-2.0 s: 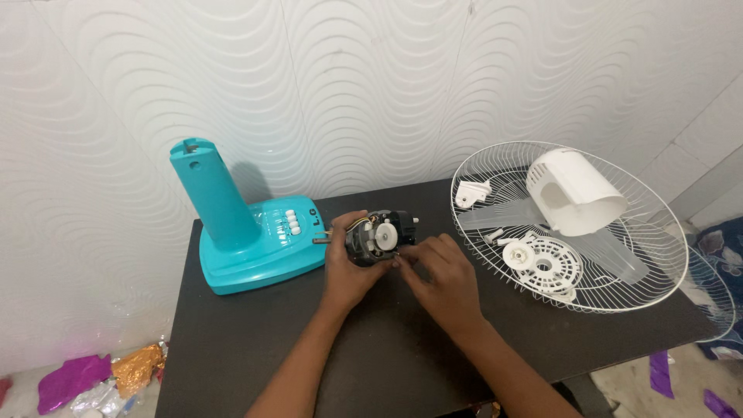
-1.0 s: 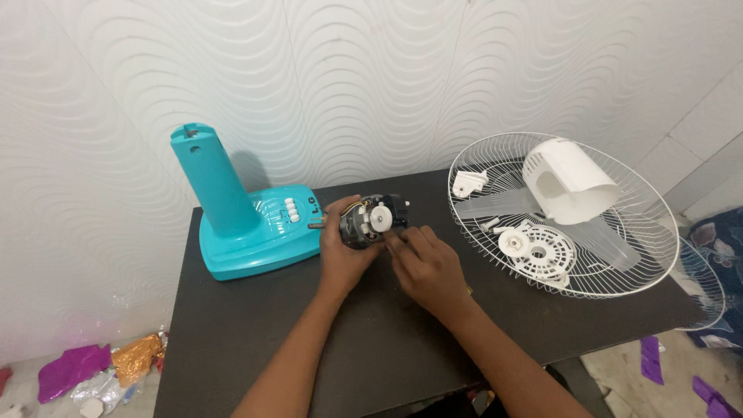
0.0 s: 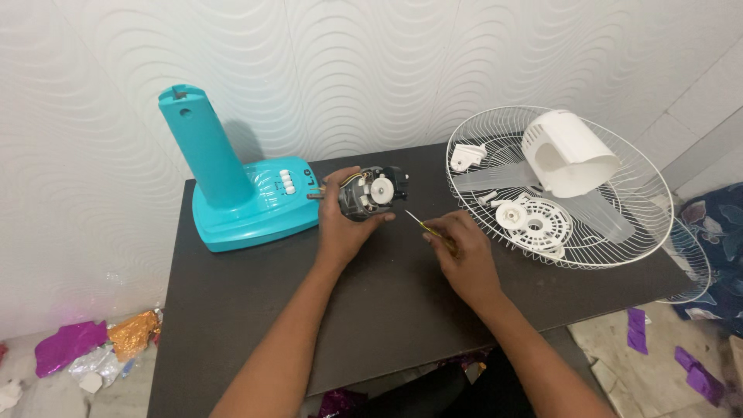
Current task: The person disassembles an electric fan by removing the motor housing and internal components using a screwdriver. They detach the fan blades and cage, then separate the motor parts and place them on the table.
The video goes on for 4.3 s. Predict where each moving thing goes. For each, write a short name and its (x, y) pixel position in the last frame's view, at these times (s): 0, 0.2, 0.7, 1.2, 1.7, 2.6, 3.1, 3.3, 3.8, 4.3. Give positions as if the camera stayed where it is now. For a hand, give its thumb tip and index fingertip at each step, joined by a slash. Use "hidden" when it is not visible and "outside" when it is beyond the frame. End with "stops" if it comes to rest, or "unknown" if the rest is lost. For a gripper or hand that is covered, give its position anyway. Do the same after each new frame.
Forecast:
fan motor with white gear: (370, 194) (370, 194) (376, 196) (377, 198) (380, 201) (383, 206) stops
yellow-handled screwdriver: (432, 231) (426, 227) (420, 216) (418, 216) (420, 221) (431, 230) (434, 221) stops
left hand: (393, 215)/(357, 171) (393, 216)/(357, 171) (395, 221)/(363, 175) (396, 222)/(366, 174) (398, 228)/(371, 177) (399, 235)/(379, 182) stops
right hand: (428, 236)/(427, 226) (424, 233)/(421, 215) (423, 226)/(423, 210) (421, 224)/(422, 211) (422, 228)/(425, 217) (439, 241)/(438, 225) (440, 233)/(444, 213) (443, 229)/(444, 216) stops

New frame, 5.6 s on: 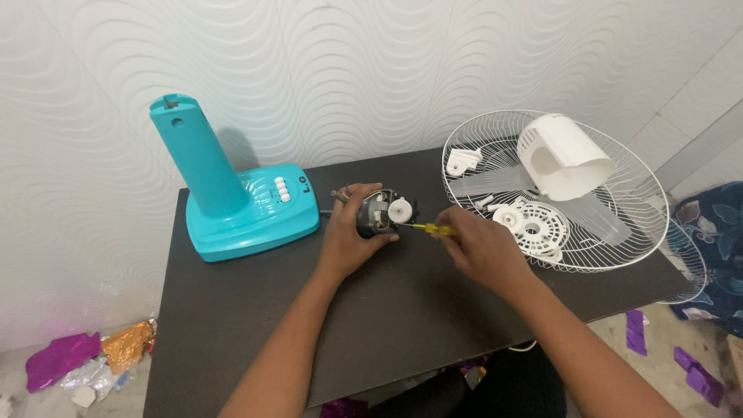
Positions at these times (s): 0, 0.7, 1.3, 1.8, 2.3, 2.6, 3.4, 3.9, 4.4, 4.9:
yellow-handled screwdriver: (432, 229) (429, 231) (427, 225) (429, 229) (425, 243) (426, 246) (434, 249) (429, 252) (425, 247) (422, 244)
left hand: (396, 239)/(378, 187) (397, 239)/(379, 187) (397, 240)/(377, 187) (399, 243)/(389, 189) stops
right hand: (436, 238)/(444, 227) (431, 238)/(440, 223) (436, 233)/(447, 225) (433, 235)/(443, 229) (426, 250)/(438, 248) (426, 252)/(434, 239) (429, 256)/(434, 248) (427, 258)/(434, 248) (425, 259)/(428, 243) (424, 256)/(429, 239)

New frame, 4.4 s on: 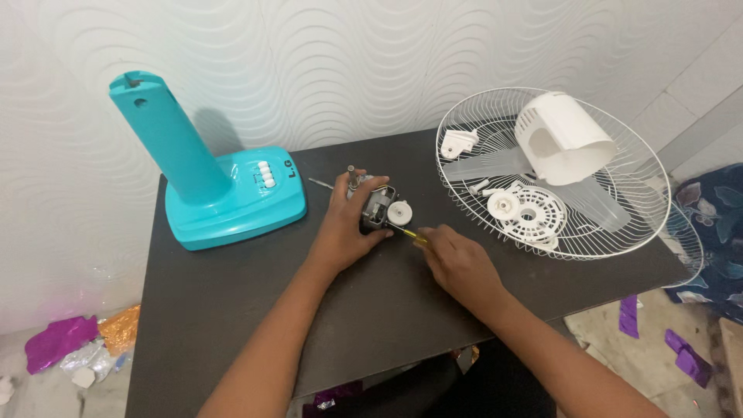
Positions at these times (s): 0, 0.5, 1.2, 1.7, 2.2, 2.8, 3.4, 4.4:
fan motor with white gear: (376, 207) (376, 204) (377, 205) (372, 199) (380, 204) (382, 207) (389, 219) (391, 221)
yellow-handled screwdriver: (416, 236) (414, 233) (415, 236) (433, 234) (427, 226) (425, 229) (423, 247) (429, 249)
left hand: (390, 238)/(385, 180) (392, 239)/(384, 178) (393, 241)/(387, 176) (396, 220)/(359, 168) (406, 229)/(371, 170) (405, 230)/(374, 176) (402, 247)/(392, 189) (404, 258)/(396, 192)
right hand: (416, 248)/(419, 232) (415, 245)/(420, 228) (417, 240)/(416, 236) (428, 238)/(427, 223) (440, 241)/(431, 219) (434, 244)/(431, 224) (431, 261)/(430, 240) (430, 259)/(428, 244)

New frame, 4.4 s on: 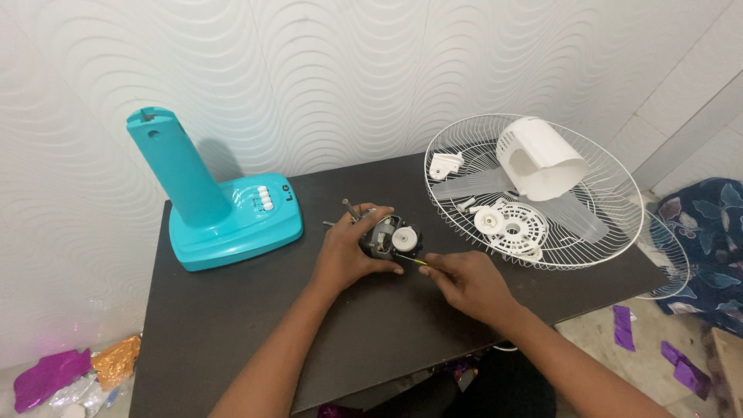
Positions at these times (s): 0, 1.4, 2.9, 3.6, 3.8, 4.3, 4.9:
fan motor with white gear: (387, 238) (379, 229) (379, 228) (376, 228) (376, 228) (381, 228) (382, 234)
yellow-handled screwdriver: (423, 264) (405, 245) (414, 248) (432, 244) (435, 239) (442, 227) (447, 231)
left hand: (400, 273)/(390, 210) (395, 254)/(379, 202) (396, 256)/(382, 203) (394, 251)/(373, 198) (394, 250)/(374, 197) (396, 253)/(382, 198) (380, 266)/(393, 208)
right hand: (424, 272)/(422, 258) (418, 260)/(417, 244) (424, 255)/(424, 247) (433, 266)/(438, 238) (429, 266)/(443, 252) (430, 258)/(439, 239) (474, 201)/(476, 193)

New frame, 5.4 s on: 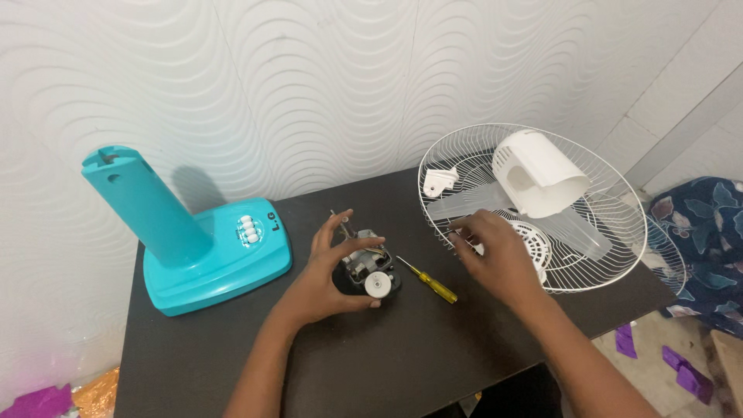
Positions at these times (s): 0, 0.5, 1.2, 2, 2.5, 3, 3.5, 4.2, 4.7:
fan motor with white gear: (367, 265) (374, 254) (354, 256) (351, 253) stops
round white perforated motor plate: (519, 248) (519, 248) (519, 248) (519, 248) (519, 248) (519, 248) (514, 251) (517, 235) (515, 221)
left hand: (376, 311)/(381, 243) (358, 254)/(345, 217) (360, 249)/(346, 221) (361, 281)/(338, 217) (350, 301)/(342, 213) (367, 276)/(341, 211) stops
right hand: (451, 239)/(453, 228) (368, 285)/(388, 237) (356, 306)/(370, 261) (373, 287)/(381, 262) (384, 279)/(386, 259) (514, 247)/(524, 228) (533, 245)/(551, 224) (544, 231)/(554, 218) (540, 220)/(551, 205)

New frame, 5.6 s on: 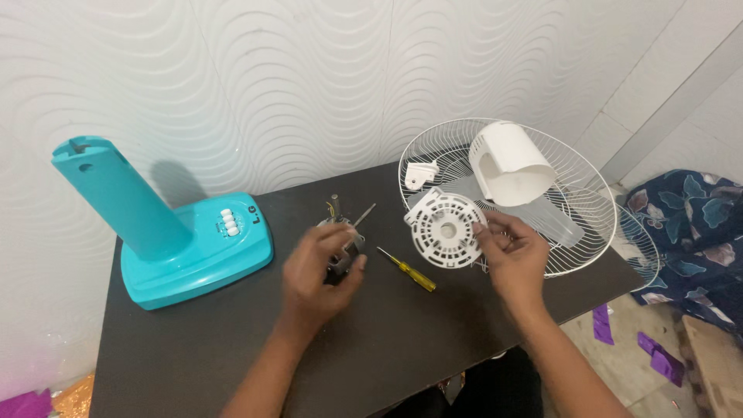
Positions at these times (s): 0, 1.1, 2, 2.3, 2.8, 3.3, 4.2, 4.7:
round white perforated motor plate: (447, 230) (405, 260) (400, 289) (394, 279) stops
white wire fan cage: (507, 197) (507, 197) (507, 197) (507, 197) (523, 192) stops
left hand: (362, 254)/(347, 234) (395, 267)/(389, 249) (387, 282)/(391, 256) (376, 276)/(368, 252) (434, 296)/(433, 284) (495, 310)/(489, 261) (470, 266)/(444, 224) (460, 273)/(436, 224)
right hand: (477, 228)/(480, 214) (426, 264)/(434, 250) (494, 245)/(499, 241) (531, 236)/(510, 236) (490, 271)/(495, 262) (504, 263)/(504, 255) (499, 259)/(503, 251) (499, 266)/(500, 257)

